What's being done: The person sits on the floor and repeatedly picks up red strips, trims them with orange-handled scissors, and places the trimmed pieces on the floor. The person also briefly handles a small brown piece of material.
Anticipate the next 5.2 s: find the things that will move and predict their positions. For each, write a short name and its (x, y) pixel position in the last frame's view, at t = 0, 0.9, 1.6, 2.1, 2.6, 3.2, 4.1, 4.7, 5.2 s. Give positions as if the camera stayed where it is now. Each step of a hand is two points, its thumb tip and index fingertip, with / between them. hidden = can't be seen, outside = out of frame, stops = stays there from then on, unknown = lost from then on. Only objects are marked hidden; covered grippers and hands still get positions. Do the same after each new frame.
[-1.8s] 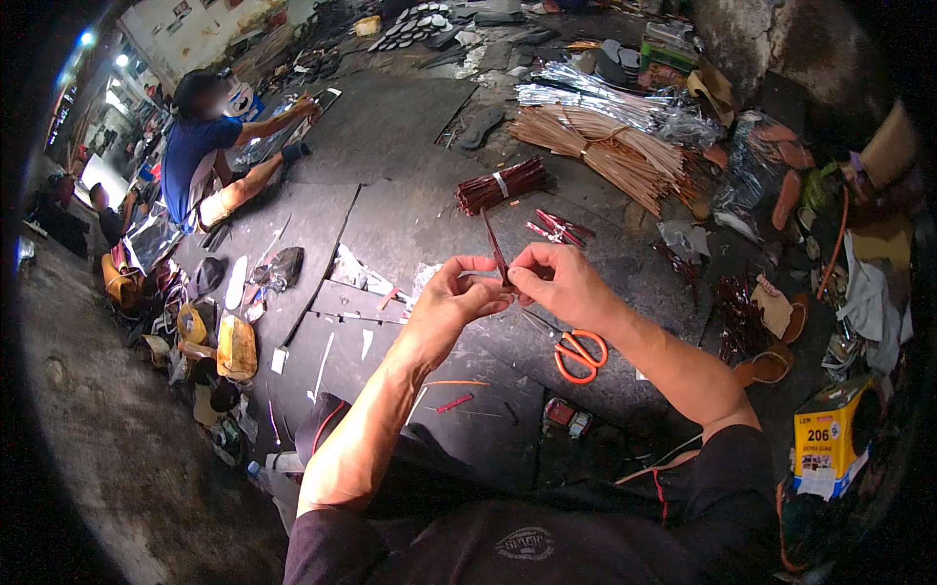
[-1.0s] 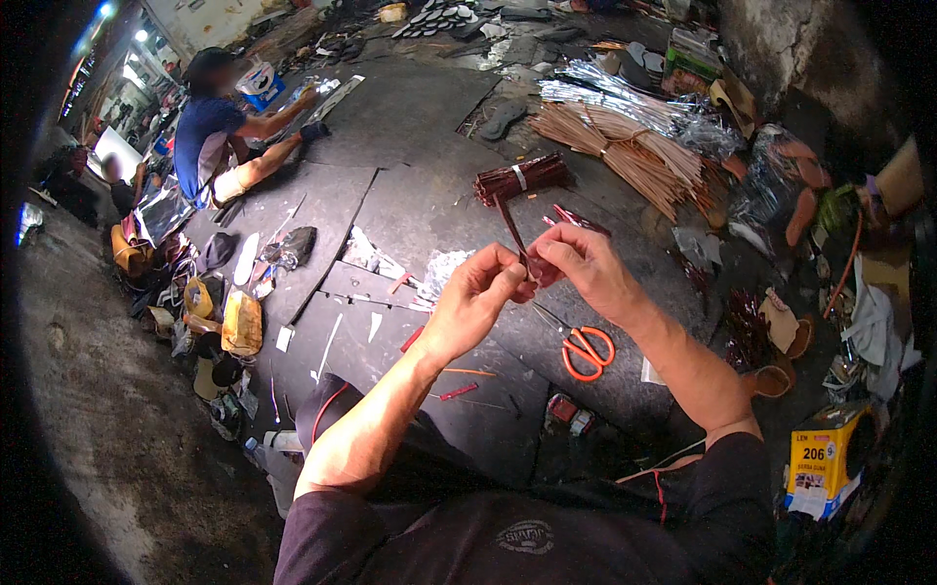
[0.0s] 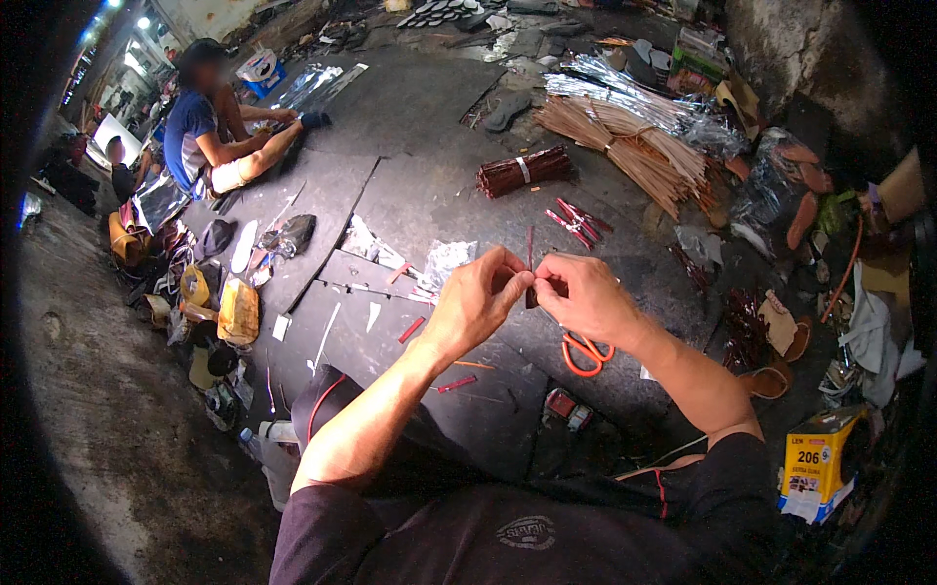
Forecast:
dark red leather piece with tan backing: (530, 273) (526, 279) (534, 283) (528, 290) (522, 297) (531, 299) (536, 278) (534, 295) (529, 277)
left hand: (530, 277)/(516, 274) (517, 285)/(507, 284) (534, 287)/(523, 286) (529, 290)/(516, 290) (517, 273)/(509, 271) (518, 282)/(506, 287) (518, 255)/(521, 258) (528, 271)/(522, 268) (510, 251)/(510, 256)
right hand: (541, 284)/(548, 281) (528, 281)/(532, 284) (546, 282)/(548, 276) (546, 277)/(543, 273) (533, 277)/(533, 271) (532, 275)/(535, 266) (548, 248)/(548, 246) (541, 257)/(543, 258) (530, 264)/(546, 261)

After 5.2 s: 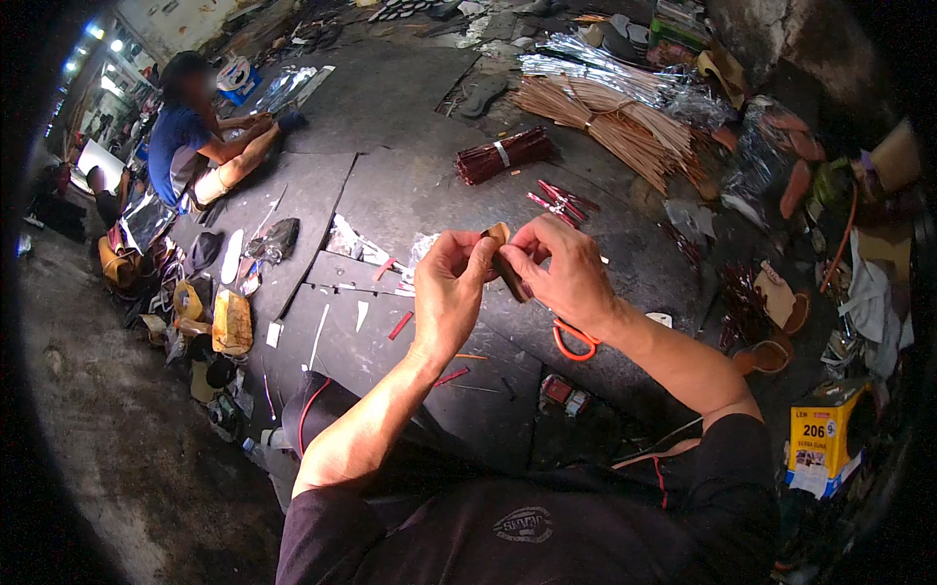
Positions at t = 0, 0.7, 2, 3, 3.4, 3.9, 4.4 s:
left hand: (485, 241)/(486, 246) (491, 257)/(488, 252) (523, 291)/(516, 283) (508, 277)/(508, 270) (511, 267)/(515, 269) (503, 264)/(512, 267) (503, 270)/(499, 276)
right hand: (506, 254)/(523, 248) (504, 262)/(513, 259) (523, 236)/(530, 226) (518, 272)/(522, 268) (524, 265)/(527, 255) (528, 258)/(524, 255) (518, 269)/(523, 260)

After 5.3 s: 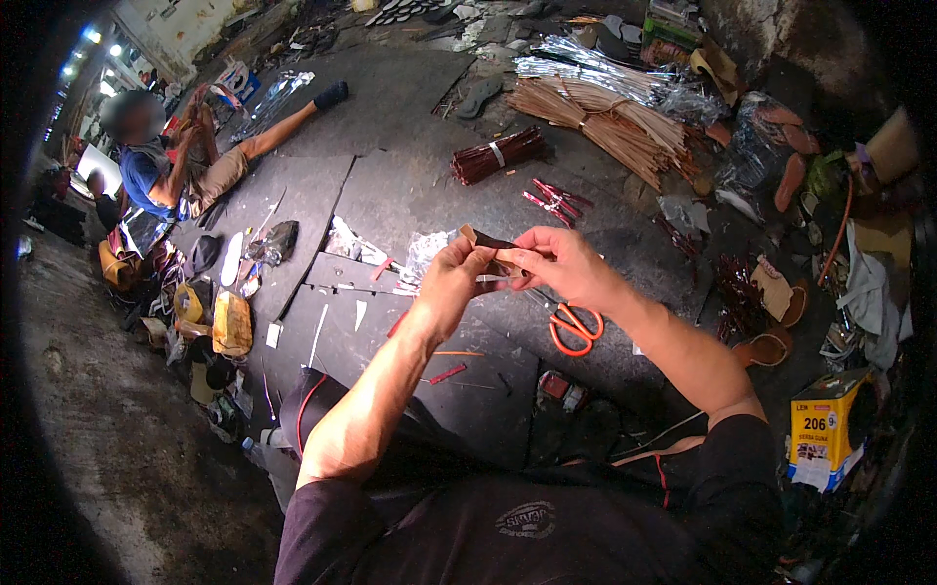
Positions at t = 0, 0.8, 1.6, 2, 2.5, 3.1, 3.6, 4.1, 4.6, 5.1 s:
dark red leather piece with tan backing: (493, 253) (494, 224) (504, 254) (518, 252) (502, 261) (500, 240) (489, 236) (479, 263) (493, 277) (489, 277)
left hand: (492, 245)/(500, 250) (495, 245)/(493, 234) (496, 254)/(493, 246) (512, 261)/(511, 270) (488, 255)/(504, 253) (489, 217)/(495, 224) (488, 209)/(490, 210) (482, 225)/(481, 234) (491, 240)/(484, 242) (492, 251)/(486, 248)
right hand: (515, 254)/(511, 255) (517, 244)/(517, 258) (526, 250)/(530, 259) (518, 239)/(528, 232) (521, 270)/(519, 237) (522, 215)/(516, 208) (509, 201)/(504, 190) (507, 233)/(500, 214) (509, 258)/(513, 243) (509, 253)/(506, 247)

